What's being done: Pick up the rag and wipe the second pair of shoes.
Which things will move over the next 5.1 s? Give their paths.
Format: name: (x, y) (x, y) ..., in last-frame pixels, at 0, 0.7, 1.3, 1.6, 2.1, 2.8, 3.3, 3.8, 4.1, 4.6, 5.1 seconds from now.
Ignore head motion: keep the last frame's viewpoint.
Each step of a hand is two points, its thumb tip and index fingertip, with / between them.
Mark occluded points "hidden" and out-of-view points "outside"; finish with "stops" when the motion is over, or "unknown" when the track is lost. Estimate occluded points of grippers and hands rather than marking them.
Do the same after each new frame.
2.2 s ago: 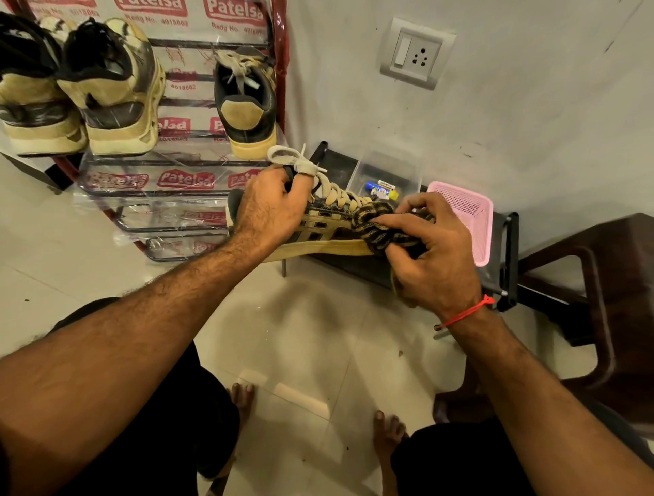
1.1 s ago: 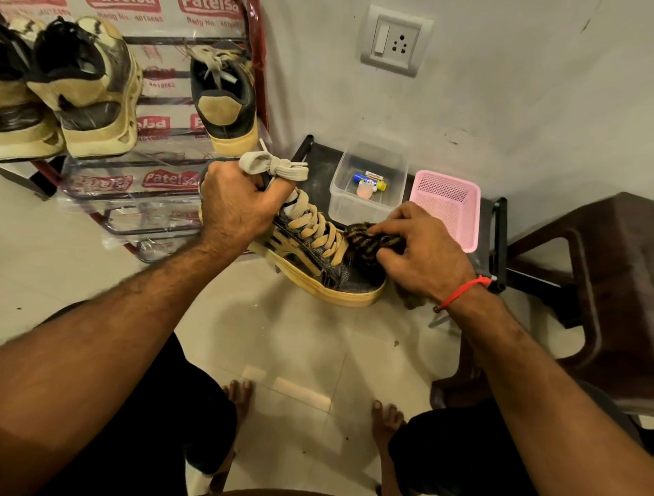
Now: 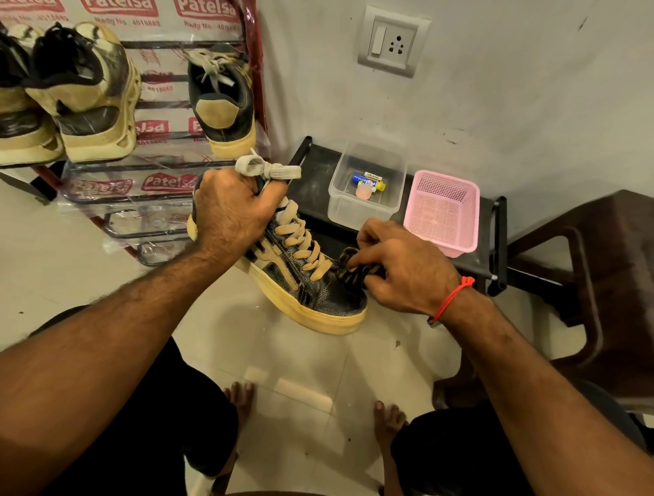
dark grey sneaker with tan stripes: (283, 256) (279, 254) (283, 240) (278, 243) (282, 240) (299, 235) (306, 255) (310, 249) (311, 240) (301, 256) (305, 257)
striped brown and black rag: (355, 269) (348, 270) (362, 251) (344, 277) (356, 264) (398, 212) (356, 224) (348, 236) (307, 265) (322, 265) (339, 241)
left hand: (280, 167)/(264, 202) (281, 167)/(263, 201) (279, 156)/(263, 195) (271, 161)/(255, 198) (271, 161)/(256, 197) (281, 175)/(283, 197) (307, 194)/(297, 229) (304, 187)/(294, 224) (304, 183)/(295, 221) (303, 192)/(291, 227) (307, 190)/(294, 225)
right hand: (366, 273)/(348, 264) (346, 273)/(333, 266) (363, 253)/(346, 240) (350, 284)/(331, 281) (365, 259)/(353, 255) (401, 214)/(395, 185) (353, 248)/(345, 228) (345, 249)/(342, 242) (318, 268)/(314, 262) (316, 275)/(301, 268) (329, 257)/(323, 229)

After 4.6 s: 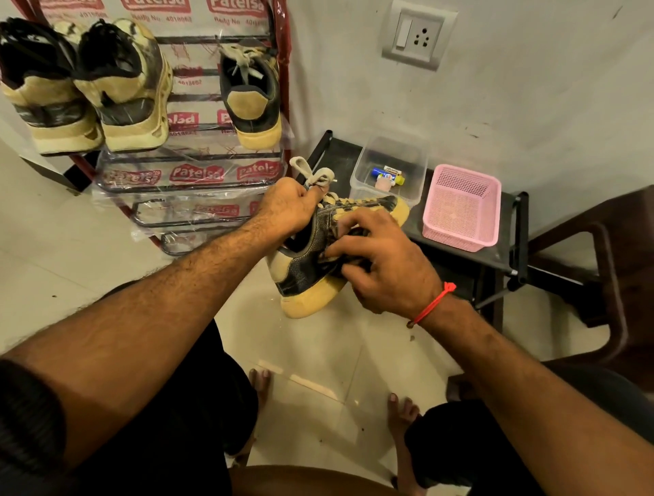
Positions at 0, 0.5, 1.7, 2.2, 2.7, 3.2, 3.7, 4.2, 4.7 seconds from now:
dark grey sneaker with tan stripes: (325, 243) (328, 244) (336, 230) (345, 231) (363, 234) (348, 219) (401, 222) (375, 254) (354, 258)
striped brown and black rag: (347, 251) (364, 228) (359, 239) (388, 218) (449, 195) (387, 226) (445, 182) (426, 242) (379, 225)
left hand: (329, 181)/(315, 215) (332, 179)/(318, 214) (338, 171)/(320, 206) (340, 171)/(322, 206) (356, 181)/(338, 213) (336, 154)/(328, 194) (401, 247)/(401, 233) (379, 217)/(390, 220) (339, 204)/(354, 208)
right hand: (342, 260)/(327, 253) (354, 243)/(349, 216) (362, 249)/(348, 232) (384, 221)/(377, 205) (451, 194)/(446, 177) (378, 213)/(375, 197) (428, 193)/(425, 180) (413, 220)/(407, 204) (384, 222)/(365, 198)

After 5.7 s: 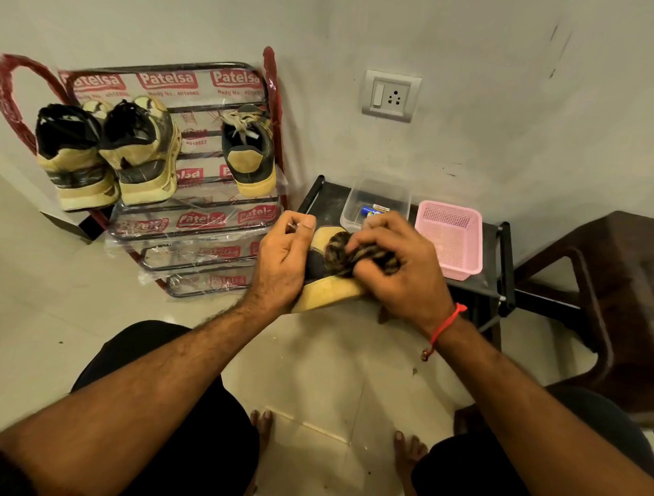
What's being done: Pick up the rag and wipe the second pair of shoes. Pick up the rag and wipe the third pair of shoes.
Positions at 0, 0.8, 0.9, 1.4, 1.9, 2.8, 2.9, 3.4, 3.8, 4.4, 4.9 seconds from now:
dark grey sneaker with tan stripes: (327, 268) (231, 245) (216, 238) (153, 177) (198, 145) (195, 154) stops
chunky cream and grey sneaker: (142, 150) (142, 150) (142, 150) (142, 150) (142, 150) (138, 146) (129, 142) (77, 96) (270, 247) (334, 298) (341, 294)
striped brown and black rag: (363, 258) (342, 227) (325, 225) (302, 220) (302, 214) (275, 219) (277, 217) (312, 216) (384, 229) (347, 277) (369, 256)
left hand: (313, 218)/(316, 238) (222, 264)/(219, 238) (200, 261)/(201, 229) (145, 210)/(143, 186) (201, 167)/(197, 157) (123, 130)/(120, 126) (100, 108)/(98, 103) (36, 10)/(46, 10) (268, 194)/(271, 199) (343, 242)/(350, 260) (346, 240)/(358, 253)
right hand: (367, 253)/(356, 244) (357, 194)/(343, 188) (344, 190)/(327, 186) (310, 199)/(301, 200) (313, 193)/(305, 193) (282, 200)/(280, 199) (286, 198)/(282, 196) (324, 198)/(315, 196) (389, 218)/(386, 200) (354, 293)/(342, 272) (372, 266)/(362, 250)

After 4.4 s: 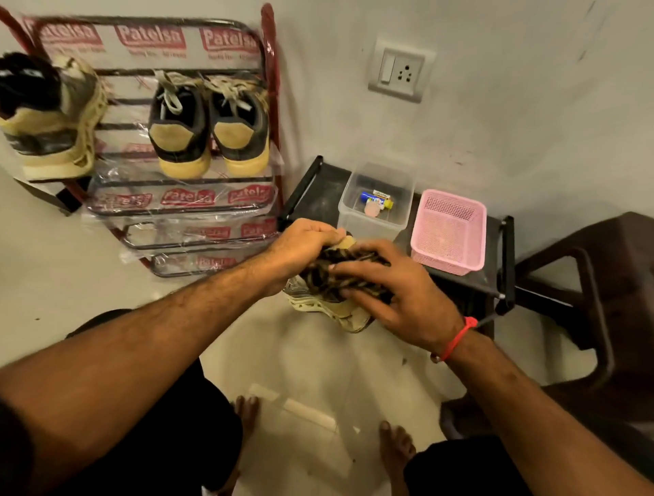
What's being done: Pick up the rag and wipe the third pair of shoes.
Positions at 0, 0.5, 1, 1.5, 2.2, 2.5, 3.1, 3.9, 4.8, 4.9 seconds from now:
chunky cream and grey sneaker: (329, 291) (331, 279) (324, 285) (321, 279) (321, 282) (324, 282) (338, 290) (339, 283) (321, 287) (327, 278)
striped brown and black rag: (345, 272) (370, 249) (354, 259) (365, 275) (374, 270) (363, 274) (360, 275) (380, 256) (340, 292) (369, 265)
left hand: (343, 232)/(349, 252) (346, 230)/(358, 245) (344, 231)/(354, 249) (341, 229)/(349, 245) (339, 229)/(347, 249) (339, 227)/(347, 248) (346, 235)/(349, 251) (346, 230)/(353, 247) (342, 227)/(336, 252) (341, 223)/(336, 247)
right hand: (353, 289)/(340, 266) (373, 261)/(364, 241) (352, 283)/(340, 264) (368, 276)/(357, 262) (362, 274)/(355, 266) (360, 270)/(350, 260) (347, 270)/(346, 249) (368, 249)/(370, 236) (340, 288)/(337, 269) (362, 268)/(361, 250)

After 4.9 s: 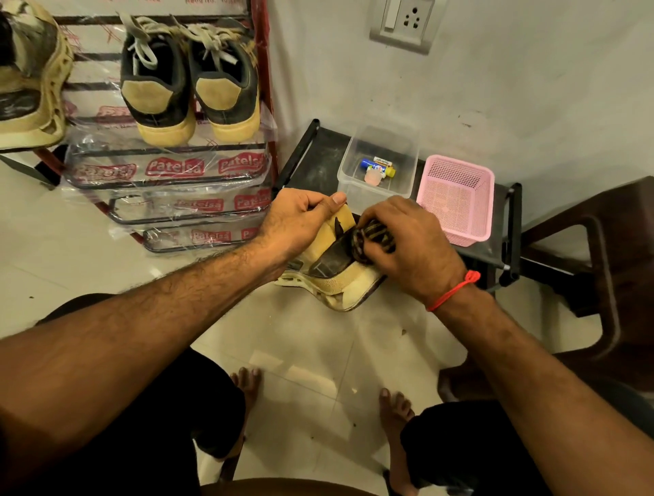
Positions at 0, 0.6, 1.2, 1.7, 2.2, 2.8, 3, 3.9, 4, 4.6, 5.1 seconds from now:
chunky cream and grey sneaker: (330, 260) (336, 256) (319, 243) (333, 244) (343, 240) (341, 232) (355, 222) (337, 228) (337, 229) (337, 222) (344, 223)
striped brown and black rag: (372, 239) (394, 238) (359, 240) (364, 226) (386, 220) (373, 216) (329, 249) (368, 221) (372, 223) (376, 221) (397, 216)
left hand: (342, 193)/(337, 220) (334, 198)/(337, 215) (335, 186)/(335, 198) (326, 183)/(338, 194) (324, 177)/(337, 187) (320, 175)/(333, 180) (316, 173)/(331, 178) (315, 169)/(326, 174) (317, 168)/(325, 174) (319, 162)/(319, 178) (325, 171)/(323, 178)
right hand: (365, 242)/(363, 223) (388, 211)/(388, 204) (344, 239)/(350, 210) (367, 223)/(362, 205) (374, 213)/(371, 198) (369, 214)/(369, 194) (320, 259)/(317, 237) (363, 220)/(363, 201) (363, 220)/(364, 202) (369, 216)/(368, 198) (378, 217)/(377, 197)

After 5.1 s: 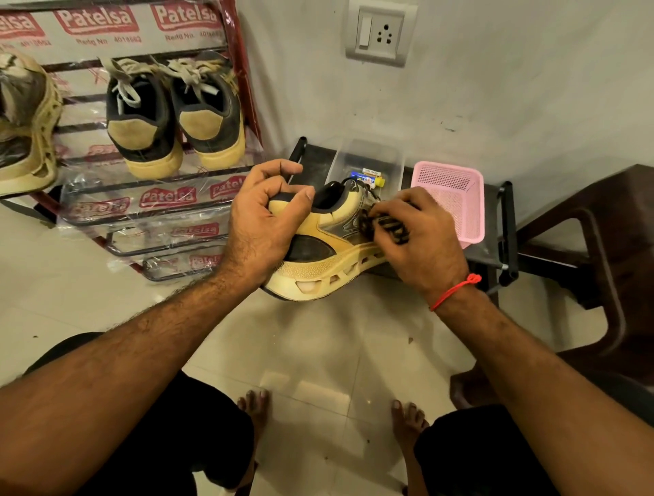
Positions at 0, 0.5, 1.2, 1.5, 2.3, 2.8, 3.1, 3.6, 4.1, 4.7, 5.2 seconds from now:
chunky cream and grey sneaker: (332, 240) (336, 231) (336, 239) (327, 238) (325, 254) (327, 238) (312, 223) (312, 299) (354, 281) (332, 259) (315, 252)
striped brown and black rag: (384, 228) (340, 263) (388, 225) (374, 233) (357, 227) (385, 231) (402, 230) (383, 287) (381, 246) (419, 225) (355, 248)
left hand: (308, 190)/(308, 198) (306, 185)/(306, 189) (302, 184)/(300, 200) (291, 185)/(290, 205) (311, 194)/(319, 210) (291, 175)/(294, 193) (271, 157)/(277, 175) (308, 222)/(291, 237) (349, 252)/(335, 203) (315, 241)/(292, 239) (312, 224)/(295, 227)
right hand: (365, 231)/(362, 212) (325, 266)/(323, 244) (368, 230)/(366, 212) (367, 232)/(366, 215) (350, 223)/(350, 206) (376, 220)/(375, 208) (386, 204)/(391, 188) (352, 279)/(345, 264) (363, 212)/(366, 199) (414, 187)/(418, 173) (352, 239)/(347, 224)

